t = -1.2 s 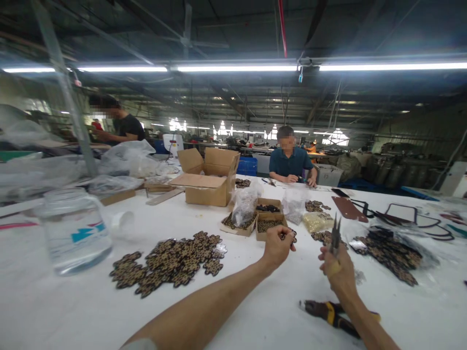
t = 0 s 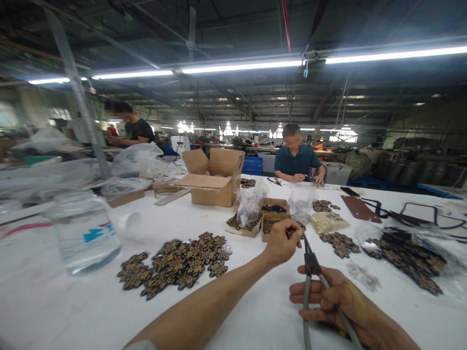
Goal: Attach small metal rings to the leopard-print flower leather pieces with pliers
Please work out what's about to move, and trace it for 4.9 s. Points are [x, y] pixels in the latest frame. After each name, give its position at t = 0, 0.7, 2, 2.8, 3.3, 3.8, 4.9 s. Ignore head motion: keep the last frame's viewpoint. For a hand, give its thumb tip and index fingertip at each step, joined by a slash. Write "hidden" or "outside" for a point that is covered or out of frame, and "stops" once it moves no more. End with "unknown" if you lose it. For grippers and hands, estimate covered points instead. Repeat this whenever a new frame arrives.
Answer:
leopard-print flower leather piece: [295, 230] [297, 229] [301, 227] [302, 226] [305, 230] [307, 235] [304, 231]
right hand: [329, 307]/[303, 270] [334, 314]/[301, 276] [339, 319]/[301, 276] [338, 319]/[301, 275] [337, 318]/[303, 274] [335, 319]/[302, 275] [331, 319]/[299, 279]

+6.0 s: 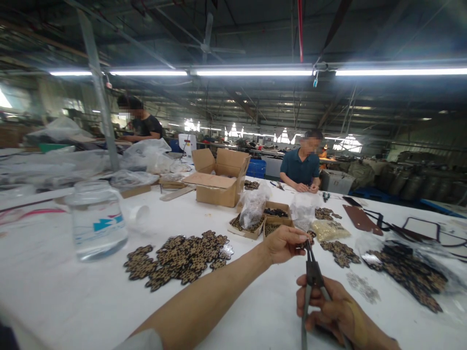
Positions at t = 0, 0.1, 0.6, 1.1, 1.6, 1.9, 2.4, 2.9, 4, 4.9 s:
grey long-nose pliers: [314, 277] [314, 277] [323, 267] [324, 266] [318, 272] [315, 273] [316, 274] [317, 273] [315, 275] [321, 273]
leopard-print flower leather piece: [309, 236] [307, 239] [299, 228] [292, 281] stops
left hand: [306, 240]/[311, 239] [306, 240]/[310, 238] [302, 235]/[301, 216] [307, 264]/[300, 262] [319, 236]/[318, 230] [318, 235]/[317, 232] [314, 232]/[315, 232] [315, 235]/[314, 232] [316, 236]/[315, 234] [317, 240]/[318, 236]
right hand: [325, 321]/[302, 284] [323, 318]/[302, 283] [323, 300]/[311, 269] [328, 304]/[312, 270] [326, 314]/[306, 277] [324, 316]/[303, 280] [327, 318]/[304, 281] [325, 315]/[305, 280] [322, 318]/[302, 280] [329, 316]/[309, 278]

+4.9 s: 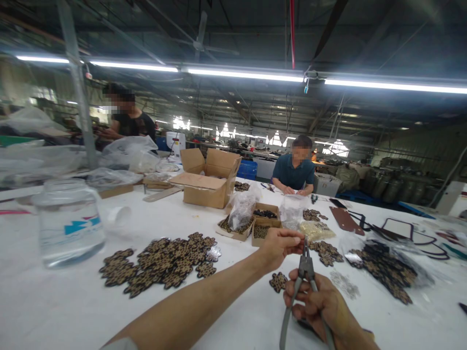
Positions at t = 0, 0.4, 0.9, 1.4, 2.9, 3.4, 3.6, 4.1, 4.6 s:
grey long-nose pliers: [306, 273] [305, 273] [327, 262] [329, 264] [327, 270] [325, 268] [324, 268] [331, 262] [329, 260]
small metal ring: [305, 240] [304, 240] [312, 247] [316, 250] [316, 256] [315, 251] [314, 254] hidden hidden
left hand: [302, 241]/[304, 238] [303, 241]/[303, 238] [311, 249]/[312, 243] [320, 255]/[318, 253] [318, 259]/[315, 264] [318, 259]/[315, 253] [318, 258]/[317, 253] [322, 264]/[315, 242] [327, 317]/[309, 268]
right hand: [311, 314]/[294, 279] [304, 306]/[293, 279] [331, 281]/[324, 256] [337, 278]/[327, 257] [333, 287]/[322, 261] [331, 286]/[320, 261] [331, 285]/[320, 262] [327, 282]/[322, 263] [313, 272]/[320, 260]

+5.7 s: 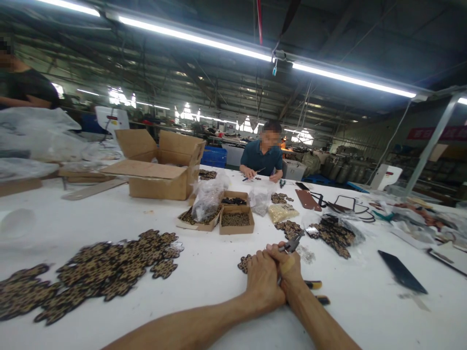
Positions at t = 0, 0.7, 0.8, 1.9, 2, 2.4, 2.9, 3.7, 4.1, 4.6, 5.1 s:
grey long-nose pliers: [289, 249] [289, 250] [289, 250] [284, 237] [280, 240] [264, 220] [262, 217] [278, 240] [279, 244] stops
leopard-print flower leather piece: [244, 263] [244, 263] [244, 263] [244, 263] [244, 263] [244, 263] [249, 271] [311, 226] stops
left hand: [282, 287]/[276, 250] [280, 291]/[274, 253] [281, 290]/[275, 253] [280, 281]/[279, 259] [274, 274]/[277, 254] [266, 246]/[269, 229] [254, 249]/[266, 226] [260, 274]/[280, 253] [263, 276]/[281, 255] [265, 278]/[280, 258] [267, 280]/[278, 251]

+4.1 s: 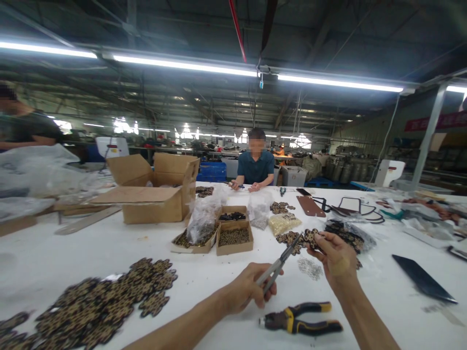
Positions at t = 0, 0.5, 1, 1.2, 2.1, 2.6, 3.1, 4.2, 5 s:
grey long-nose pliers: [279, 263] [280, 266] [281, 268] [281, 269] [281, 270] [283, 266] [290, 263] [286, 270] [272, 281]
leopard-print flower leather piece: [312, 239] [313, 240] [314, 241] [314, 241] [314, 243] [316, 244] [321, 253] [322, 272] [315, 281]
left hand: [262, 305]/[282, 276] [266, 307]/[282, 279] [268, 308]/[280, 271] [269, 307]/[280, 268] [273, 310]/[281, 269] [271, 308]/[276, 269] [261, 300]/[273, 260] [265, 273]/[284, 264] [257, 278]/[276, 270]
right hand: [317, 236]/[321, 235] [319, 235]/[322, 235] [318, 236]/[324, 236] [317, 237]/[324, 237] [318, 237]/[324, 238] [319, 238]/[325, 239] [316, 243]/[317, 240] [312, 259]/[311, 257] [307, 267]/[307, 266]

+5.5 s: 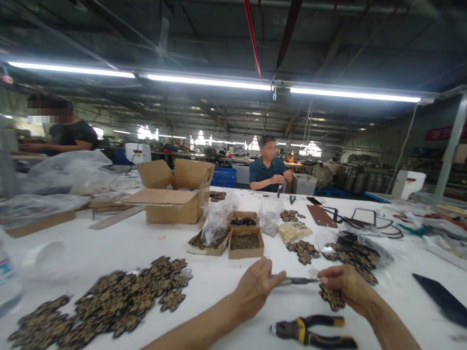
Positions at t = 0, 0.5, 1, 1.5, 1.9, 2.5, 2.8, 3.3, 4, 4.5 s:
grey long-nose pliers: [292, 281] [292, 273] [273, 287] stops
leopard-print flower leather piece: [332, 295] [338, 295] [300, 289] [290, 287] [288, 285] hidden hidden hidden hidden hidden
left hand: [264, 279]/[286, 272] [264, 272]/[279, 271] [287, 306]/[293, 284] [288, 280]/[291, 273] [283, 280]/[289, 280] [287, 285]/[295, 284] [290, 288]/[297, 288] [287, 284]/[289, 281] [288, 288]/[294, 287] [285, 283]/[288, 284]
right hand: [322, 281]/[319, 277] [326, 280]/[325, 278] [299, 275]/[297, 267] [292, 276]/[291, 269] [290, 283]/[288, 275] [295, 286]/[294, 281] [296, 287]/[297, 283] [292, 276]/[295, 274] [292, 284]/[295, 289] [290, 282]/[291, 287]

